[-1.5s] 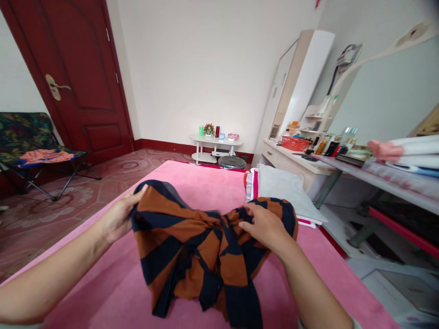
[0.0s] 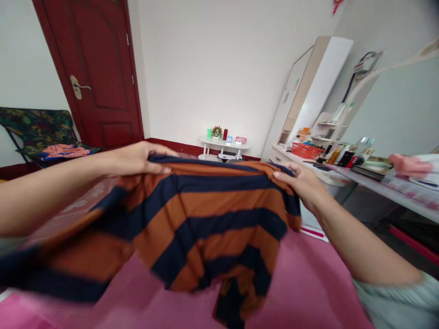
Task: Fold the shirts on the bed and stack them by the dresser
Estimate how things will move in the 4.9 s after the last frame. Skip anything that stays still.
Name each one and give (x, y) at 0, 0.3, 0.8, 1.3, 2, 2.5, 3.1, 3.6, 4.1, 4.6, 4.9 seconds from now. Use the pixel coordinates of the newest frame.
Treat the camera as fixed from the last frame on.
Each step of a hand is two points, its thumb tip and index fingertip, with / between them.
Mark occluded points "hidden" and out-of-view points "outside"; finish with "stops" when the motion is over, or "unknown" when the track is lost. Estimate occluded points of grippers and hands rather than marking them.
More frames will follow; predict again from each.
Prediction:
orange and navy striped shirt: (206, 219) (220, 210) (221, 207) (212, 206) (209, 236) (206, 238) (201, 227) (201, 227) (200, 225) (201, 226) (204, 233)
right hand: (277, 179)/(274, 175) (252, 206)/(250, 202) (235, 274)/(226, 257) (284, 226)/(278, 226) (313, 291)/(300, 285) (275, 298)/(268, 292) (248, 188)/(247, 190) (254, 184)/(255, 182) (245, 189)/(244, 185) (231, 200)/(235, 193) (231, 200)/(235, 193)

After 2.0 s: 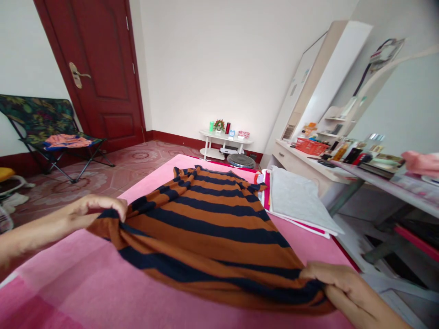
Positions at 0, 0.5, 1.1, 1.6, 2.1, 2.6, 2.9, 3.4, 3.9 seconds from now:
orange and navy striped shirt: (209, 228) (206, 230) (201, 219) (201, 219) (201, 217) (201, 218) (205, 225) stops
left hand: (119, 209)/(127, 216) (179, 211)/(183, 211) (249, 228)/(247, 213) (249, 229)/(251, 215) (251, 230)/(255, 218) (234, 208)/(241, 208) (182, 175)/(182, 174) (179, 172)/(173, 173) (179, 172)/(172, 171)
right hand: (314, 286)/(301, 280) (275, 291)/(267, 285) (250, 182)/(249, 184) (256, 178)/(257, 176) (247, 183)/(246, 179) (232, 194)/(236, 186) (232, 193)/(236, 187) unknown

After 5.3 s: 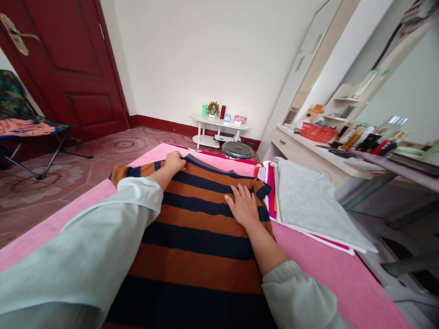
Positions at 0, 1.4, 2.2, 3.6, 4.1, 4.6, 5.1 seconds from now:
orange and navy striped shirt: (199, 233) (199, 230) (190, 266) (191, 265) (192, 264) (191, 263) (191, 259)
left hand: (185, 165)/(184, 163) (204, 188)/(198, 176) (198, 203)/(194, 190) (211, 237)/(209, 226) (212, 242)/(209, 243) (220, 238)/(216, 240) (225, 246)/(223, 240)
right hand: (227, 196)/(233, 186) (229, 172)/(235, 166) (203, 231)/(206, 209) (255, 225)/(257, 229) (263, 228)/(260, 228) (278, 221)/(271, 221) (283, 224)/(275, 220)

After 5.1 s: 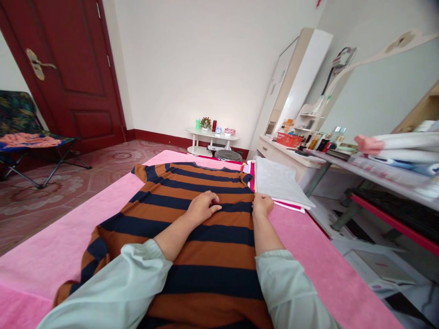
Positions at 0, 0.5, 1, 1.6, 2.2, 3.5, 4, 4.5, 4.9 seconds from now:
orange and navy striped shirt: (195, 230) (195, 231) (190, 219) (190, 219) (190, 219) (189, 240) (188, 238) (187, 237) (191, 233)
left hand: (220, 206)/(218, 204) (213, 203)/(210, 192) (213, 203)/(209, 194) (213, 202)/(210, 192) (213, 203)/(209, 193) (30, 326)/(63, 297) unknown
right hand: (258, 195)/(254, 194) (252, 189)/(251, 188) (189, 179)/(188, 180) (218, 177)/(225, 172) (256, 227)/(243, 222) unknown

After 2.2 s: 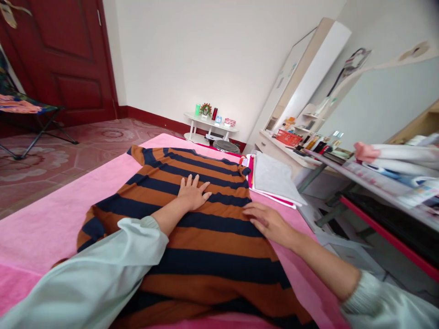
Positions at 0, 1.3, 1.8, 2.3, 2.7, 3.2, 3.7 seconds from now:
orange and navy striped shirt: (195, 219) (188, 226) (186, 224) (185, 223) (188, 219) stops
left hand: (212, 192)/(208, 182) (26, 301)/(61, 274) unknown

